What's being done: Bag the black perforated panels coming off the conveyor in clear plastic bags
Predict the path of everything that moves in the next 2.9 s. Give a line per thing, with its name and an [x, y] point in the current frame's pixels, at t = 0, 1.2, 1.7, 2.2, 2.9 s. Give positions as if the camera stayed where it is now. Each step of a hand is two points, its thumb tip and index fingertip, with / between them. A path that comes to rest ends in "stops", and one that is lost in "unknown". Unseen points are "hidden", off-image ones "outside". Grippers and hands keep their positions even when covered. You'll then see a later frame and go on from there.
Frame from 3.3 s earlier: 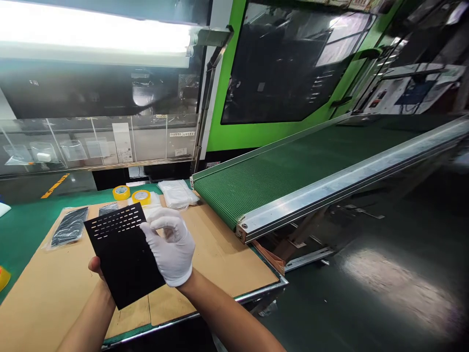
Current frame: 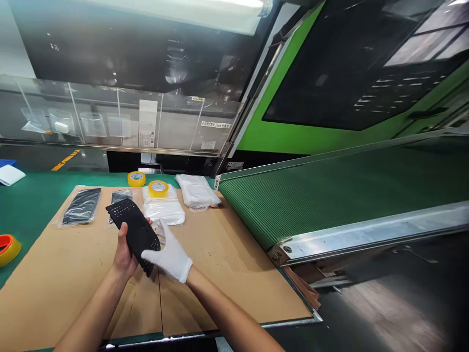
black perforated panel: [136, 233] [178, 260] [178, 260] [178, 260] [184, 235]
left hand: [125, 222]/[144, 218] [167, 207]/[166, 204] [167, 202]/[162, 205] [159, 208]/[163, 206] [158, 203]/[158, 206]
right hand: [139, 256]/[152, 219] [170, 207]/[168, 214] unknown

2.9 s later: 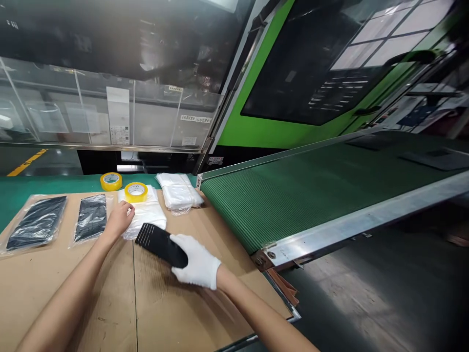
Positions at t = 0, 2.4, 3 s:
black perforated panel: [161, 245] [119, 203] [81, 247]
clear plastic bag: [144, 214] [123, 261] [74, 351]
left hand: [132, 209]/[133, 212] [110, 241]/[120, 228] [47, 284]/[76, 267]
right hand: [172, 273]/[167, 252] [141, 247]/[134, 230] [90, 284]/[92, 259]

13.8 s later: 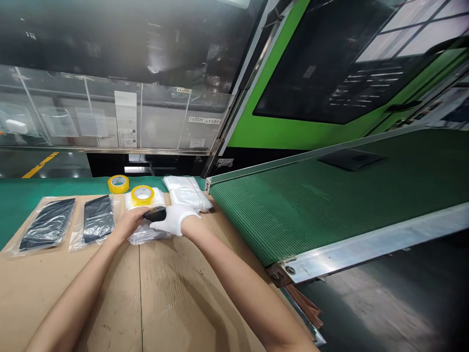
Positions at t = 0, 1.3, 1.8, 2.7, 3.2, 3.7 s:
black perforated panel: [155, 214] [125, 196] [146, 233] [137, 285] [137, 287] [148, 304]
clear plastic bag: [149, 226] [138, 266] [145, 311] [142, 325] [139, 306] [146, 312]
left hand: [141, 217]/[150, 210] [120, 239]/[120, 241] [127, 266]/[136, 248] [100, 262]/[114, 240] [108, 270]/[119, 241] [120, 288]/[130, 277]
right hand: [156, 214]/[164, 215] [175, 228]/[177, 210] [166, 282]/[158, 251] [176, 260]/[166, 252] [162, 263]/[158, 254] [178, 281]/[173, 276]

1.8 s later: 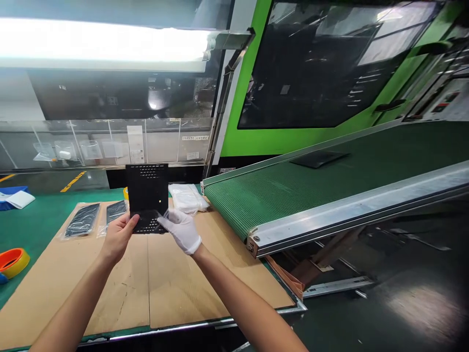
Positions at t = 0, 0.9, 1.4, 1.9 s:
black perforated panel: [148, 198] [144, 227] [145, 241] [153, 252]
clear plastic bag: [149, 240] [147, 249] [147, 255] [152, 259]
left hand: [139, 216]/[144, 215] [126, 211]/[132, 210] [129, 226]/[134, 219] [135, 243]/[142, 245]
right hand: [158, 218]/[155, 211] [165, 214]/[161, 216] [161, 228]/[160, 228] [171, 238]/[169, 240]

